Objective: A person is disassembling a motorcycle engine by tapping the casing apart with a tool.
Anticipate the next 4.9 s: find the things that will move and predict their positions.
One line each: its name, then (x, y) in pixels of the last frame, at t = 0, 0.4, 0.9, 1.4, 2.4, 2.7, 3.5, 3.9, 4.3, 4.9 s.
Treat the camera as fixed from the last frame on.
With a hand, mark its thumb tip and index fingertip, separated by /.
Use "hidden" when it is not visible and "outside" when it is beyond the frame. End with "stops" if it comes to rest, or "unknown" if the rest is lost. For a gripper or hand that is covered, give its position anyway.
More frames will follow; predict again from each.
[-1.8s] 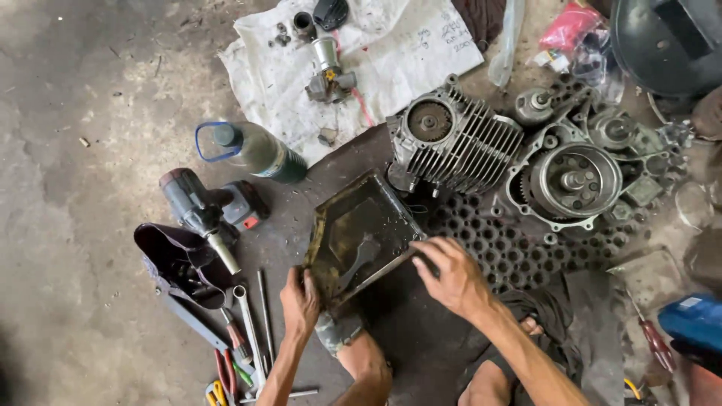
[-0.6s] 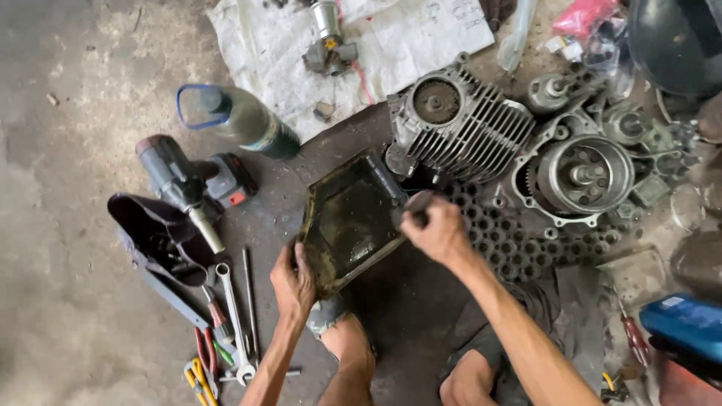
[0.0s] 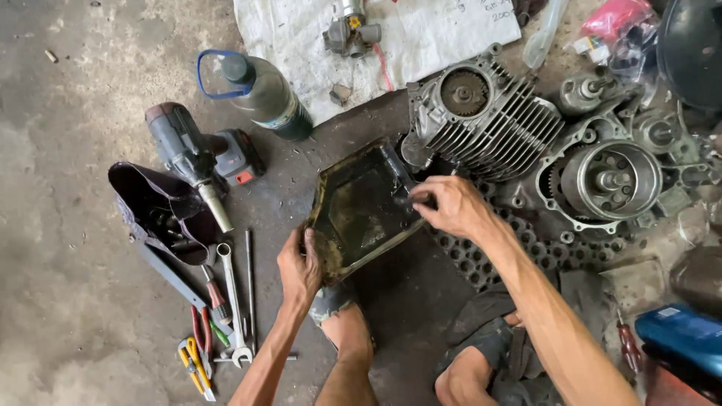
cut-open plastic jug tray: (363, 208) (359, 209) (357, 210) (358, 209) (354, 195) stops
dark cleaning brush: (411, 193) (410, 190) (407, 193) (409, 189) (395, 165) (404, 174) stops
plastic bottle of dark liquid: (271, 99) (271, 99) (271, 99) (271, 99) (281, 101) (308, 122) (401, 304) (396, 289) (394, 299) (392, 299)
dark bottle cap: (235, 68) (235, 68) (235, 68) (235, 68) (249, 67) (289, 110) (383, 267) (364, 223) (367, 229) (373, 240)
left hand: (307, 228)/(310, 221) (304, 228)/(308, 221) (306, 230)/(307, 222) (305, 229)/(308, 221) (266, 82)/(244, 66) (297, 127)/(287, 88) (404, 278)/(384, 267) (382, 219)/(364, 246) (374, 227)/(357, 254) (365, 220)/(352, 248)
right hand: (415, 204)/(411, 196) (405, 206)/(411, 201) (403, 210)/(405, 205) (408, 208)/(406, 201) (366, 168)/(367, 154) (297, 172)/(328, 86) (395, 337)/(395, 296) (393, 311)/(398, 276) (386, 306)/(393, 288) (386, 300)/(388, 284)

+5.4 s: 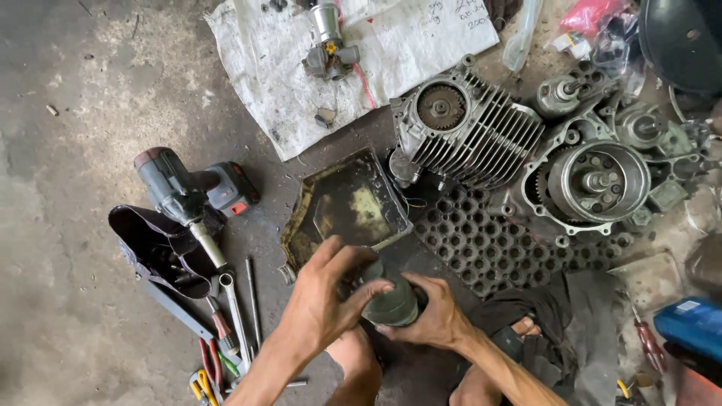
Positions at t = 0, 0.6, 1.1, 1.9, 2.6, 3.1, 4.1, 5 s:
cut-open plastic jug tray: (346, 209) (346, 209) (346, 209) (346, 209) (343, 214) (340, 217) (388, 271) (409, 234)
dark cleaning brush: (391, 189) (391, 189) (391, 189) (389, 192) (412, 222) (596, 285) (472, 304) (474, 287)
plastic bottle of dark liquid: (394, 301) (290, 209) (248, 161) stops
dark bottle cap: (368, 271) (189, 203) (208, 153) (202, 145) stops
left hand: (387, 288)/(371, 259) (275, 205)/(217, 201) (215, 165)/(201, 138) (228, 174)/(197, 141) (296, 253)/(291, 250) (286, 239)/(289, 252) (329, 298)/(327, 290) (357, 227)/(355, 220)
right hand: (384, 332)/(401, 272) (291, 242)/(309, 182) (238, 183)/(247, 136) (391, 205)/(387, 201) (407, 226)/(410, 216) (585, 289)/(604, 275) (462, 302)/(462, 288) (469, 283)/(469, 280)

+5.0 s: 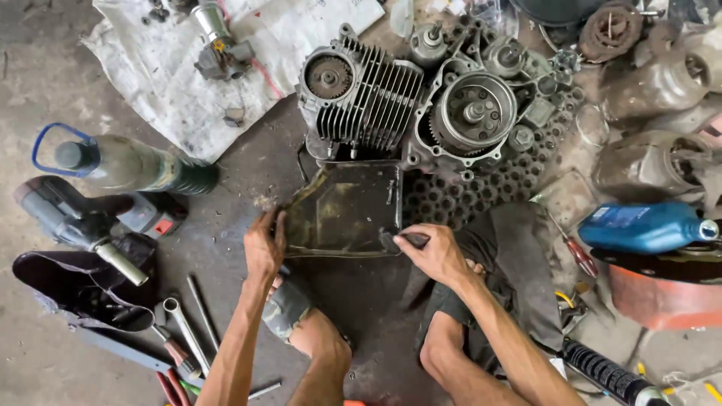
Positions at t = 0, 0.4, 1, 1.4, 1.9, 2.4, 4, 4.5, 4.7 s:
cut-open plastic jug tray: (342, 210) (335, 221) (339, 219) (341, 221) (352, 221) stops
dark cleaning brush: (404, 240) (383, 259) (366, 251) (507, 208) (524, 205) (520, 200) (449, 201) (456, 202) (455, 196)
left hand: (288, 215)/(286, 209) (277, 209)/(274, 202) (282, 224)/(256, 215) (301, 224)/(276, 208) (351, 124)/(332, 98) (398, 41)/(375, 28) (393, 40)/(369, 20) (398, 43)/(376, 13) (391, 41)/(369, 15)
right hand: (400, 238)/(400, 236) (382, 260)/(380, 256) (361, 260)/(362, 253) (498, 204)/(500, 195) (505, 197)/(505, 188) (503, 205)/(505, 188) (441, 203)/(444, 184) (452, 205)/(452, 189) (454, 201)/(457, 186)

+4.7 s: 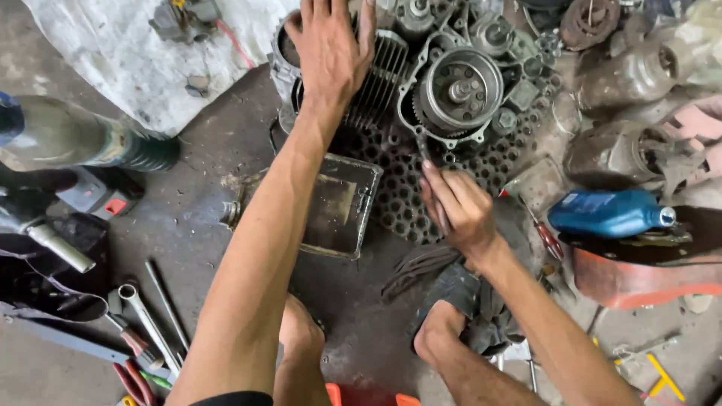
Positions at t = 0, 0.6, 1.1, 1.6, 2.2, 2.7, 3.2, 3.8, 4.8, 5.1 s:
dark cleaning brush: (432, 178) (475, 177) (502, 193) (493, 189) (483, 199) (487, 196) (470, 205) (472, 208) (487, 200) (477, 197)
left hand: (368, 4)/outside (369, 4)/outside (369, 6)/outside (371, 3)/(351, 4) (365, 9)/(340, 6) outside/(343, 2) (365, 5)/(341, 2) (362, 9)/(340, 5) outside/(340, 3) (368, 2)/(346, 8)
right hand: (430, 184)/(434, 168) (461, 189)/(453, 173) (485, 185)/(493, 170) (495, 187)/(495, 169) (481, 187)/(479, 174) (484, 184)/(478, 176) (463, 204)/(467, 188) (467, 206)/(463, 196) (472, 181)/(471, 185) (478, 175)/(472, 190)

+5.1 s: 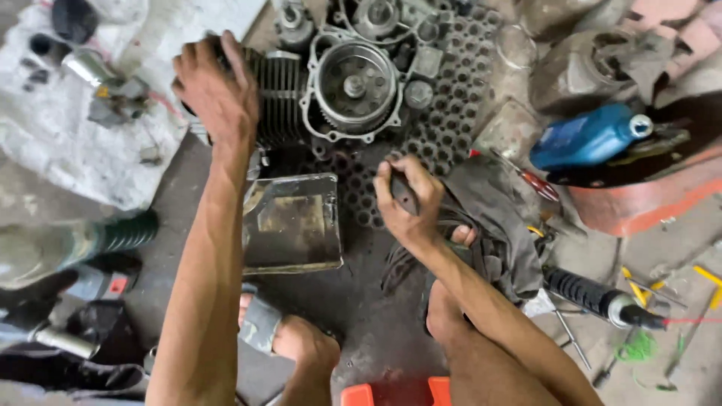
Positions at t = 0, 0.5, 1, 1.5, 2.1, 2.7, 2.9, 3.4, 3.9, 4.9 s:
dark cleaning brush: (398, 186) (405, 186) (414, 181) (401, 185) (403, 181) (417, 168) (431, 173) (411, 177) (412, 186) (453, 139)
right hand: (391, 166)/(392, 181) (394, 168)/(395, 171) (414, 165)/(413, 165) (397, 175)/(404, 168) (405, 168)/(410, 167) (410, 161)/(416, 158) (419, 161)/(426, 151) (399, 168)/(402, 160) (401, 180)/(399, 174) (440, 130)/(432, 151)

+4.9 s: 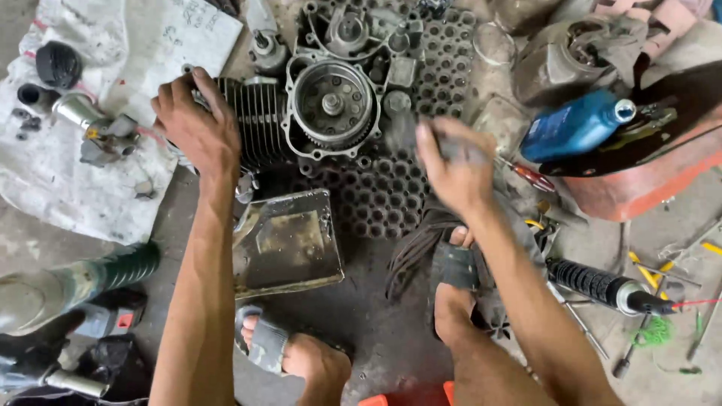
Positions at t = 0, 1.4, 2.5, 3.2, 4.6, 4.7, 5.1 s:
dark cleaning brush: (434, 143) (421, 121) (431, 163) (406, 193) (438, 156) (435, 166) (437, 157)
right hand: (419, 136)/(416, 156) (394, 115)/(399, 140) (431, 147)/(419, 161) (392, 180)/(388, 195) (416, 153)/(415, 141) (425, 162)/(420, 158) (425, 155)/(428, 156)

